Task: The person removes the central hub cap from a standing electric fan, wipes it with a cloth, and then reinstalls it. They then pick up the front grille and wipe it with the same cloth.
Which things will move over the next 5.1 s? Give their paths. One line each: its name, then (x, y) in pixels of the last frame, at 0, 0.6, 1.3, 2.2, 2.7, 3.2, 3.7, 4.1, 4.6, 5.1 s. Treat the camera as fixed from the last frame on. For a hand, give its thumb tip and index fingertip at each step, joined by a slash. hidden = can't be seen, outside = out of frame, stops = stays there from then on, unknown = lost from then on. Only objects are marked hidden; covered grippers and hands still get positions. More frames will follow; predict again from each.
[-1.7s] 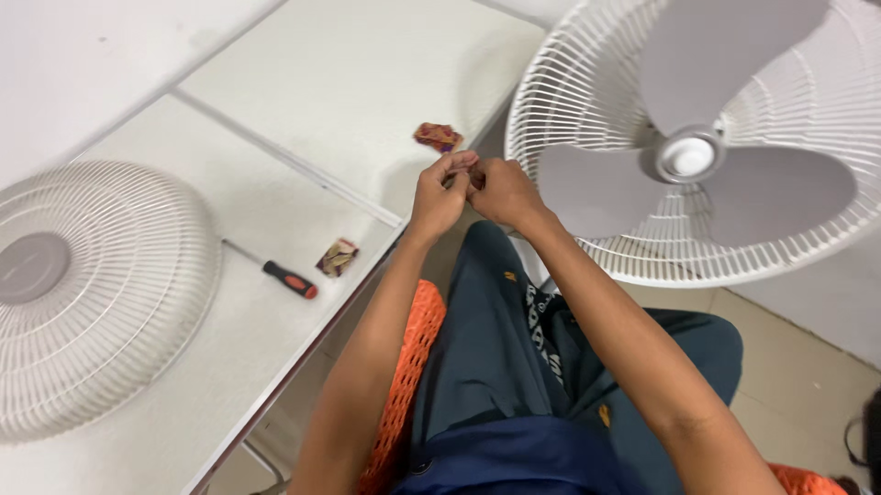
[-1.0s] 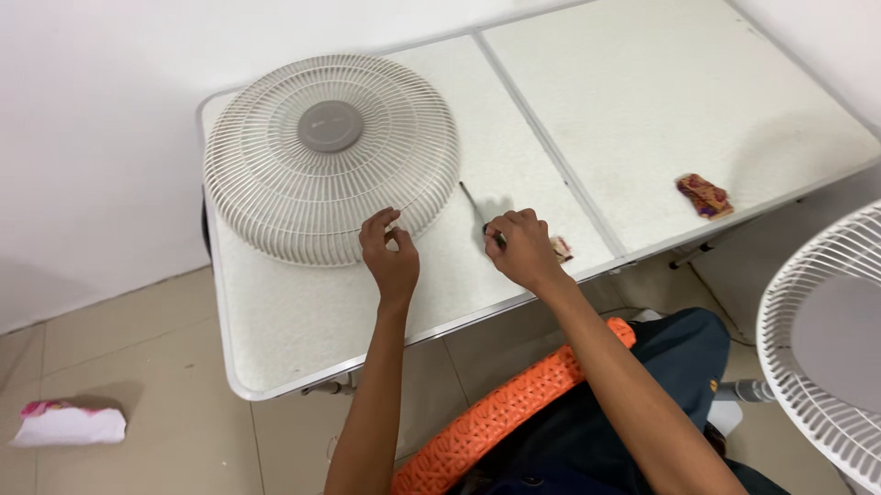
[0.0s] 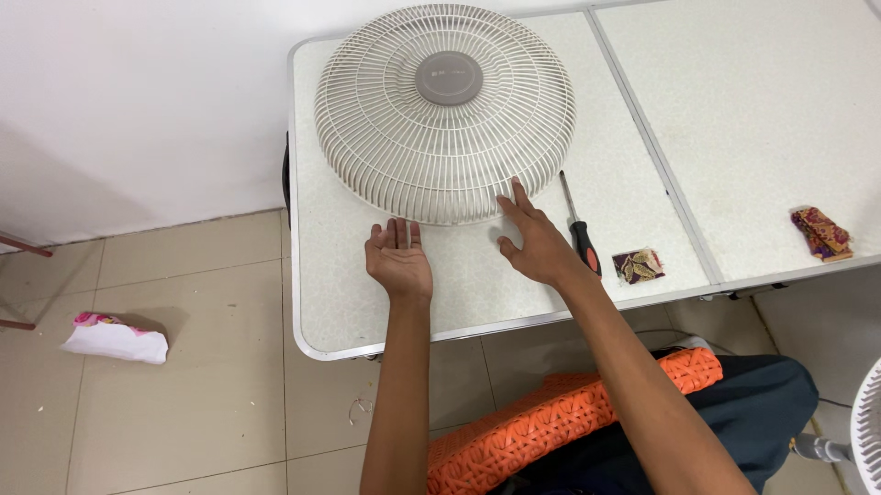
white front fan grille with grey center badge: (446, 107) (463, 110) (461, 119) (474, 124) (495, 118) (564, 102) outside outside outside outside
small brown and cream patterned cloth: (637, 265) (637, 265) (637, 265) (588, 226) (614, 217) (667, 230) outside outside outside outside
left hand: (375, 232)/(377, 221) (405, 227)/(407, 210) (453, 234)/(433, 214) (476, 231)/(477, 215) (454, 224)/(449, 206) (498, 247)/(504, 241) (629, 303)/(655, 272) (821, 440)/(876, 429) (825, 474)/(865, 467) (802, 371)/(866, 424)
right hand: (503, 245)/(500, 198) (512, 235)/(519, 199) (628, 230)/(622, 212) (601, 222)/(596, 215) (635, 206)/(617, 201) (747, 202)/(700, 192) outside outside outside outside

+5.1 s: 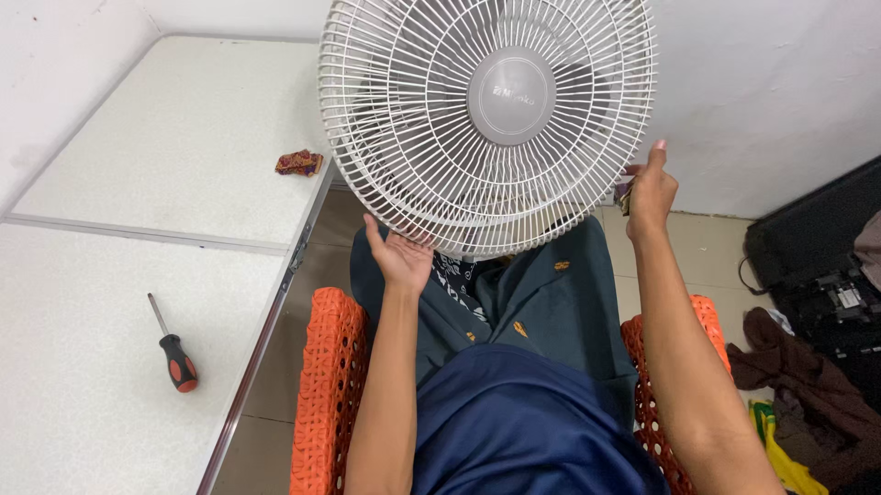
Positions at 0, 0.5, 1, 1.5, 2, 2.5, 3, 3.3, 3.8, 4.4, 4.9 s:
white front fan grille with grey center badge: (493, 96) (497, 131) (500, 157) (522, 153) (519, 142) (483, 148) (409, 162) (425, 149) (425, 143) (401, 149) (415, 151)
small brown and cream patterned cloth: (625, 197) (657, 149) (565, 132) (551, 99) hidden hidden hidden (347, 17) (309, 56) (270, 96) (284, 99)
left hand: (368, 218)/(412, 205) (350, 227)/(379, 208) (354, 212)/(379, 208) (391, 181)/(401, 228) (404, 148)/(415, 187) (363, 77)/(363, 141) (294, 64)/(302, 125) (306, 63)/(324, 111) (319, 76)/(312, 60) (287, 65)/(304, 78) (305, 71)/(323, 81)
right hand: (661, 146)/(622, 176) (711, 110)/(681, 120) (559, 118)/(559, 111) (549, 76)/(543, 52) (459, 125)/(457, 81) (413, 37)/(411, 16) (329, 64)/(334, 40) (311, 68)/(313, 61) (392, 35)/(374, 21) (302, 64)/(267, 53) (340, 68)/(313, 68)

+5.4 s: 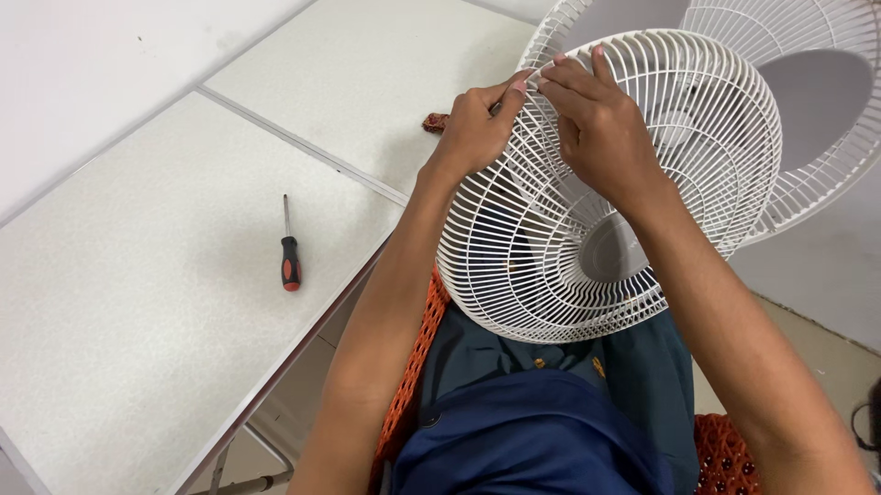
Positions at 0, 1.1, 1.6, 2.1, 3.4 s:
white front fan grille with grey center badge: (606, 190) (626, 205) (613, 201) stops
small brown and cream patterned cloth: (496, 107) (606, 106) (584, 114) (570, 133) (568, 160)
left hand: (520, 88)/(528, 77) (530, 114)/(543, 91) (551, 129)/(550, 112) (562, 144)/(559, 133) (557, 155)/(554, 145)
right hand: (568, 100)/(541, 90) (611, 114)/(616, 97) (585, 127)/(592, 113) (572, 146)/(574, 126) (579, 142)/(570, 136)

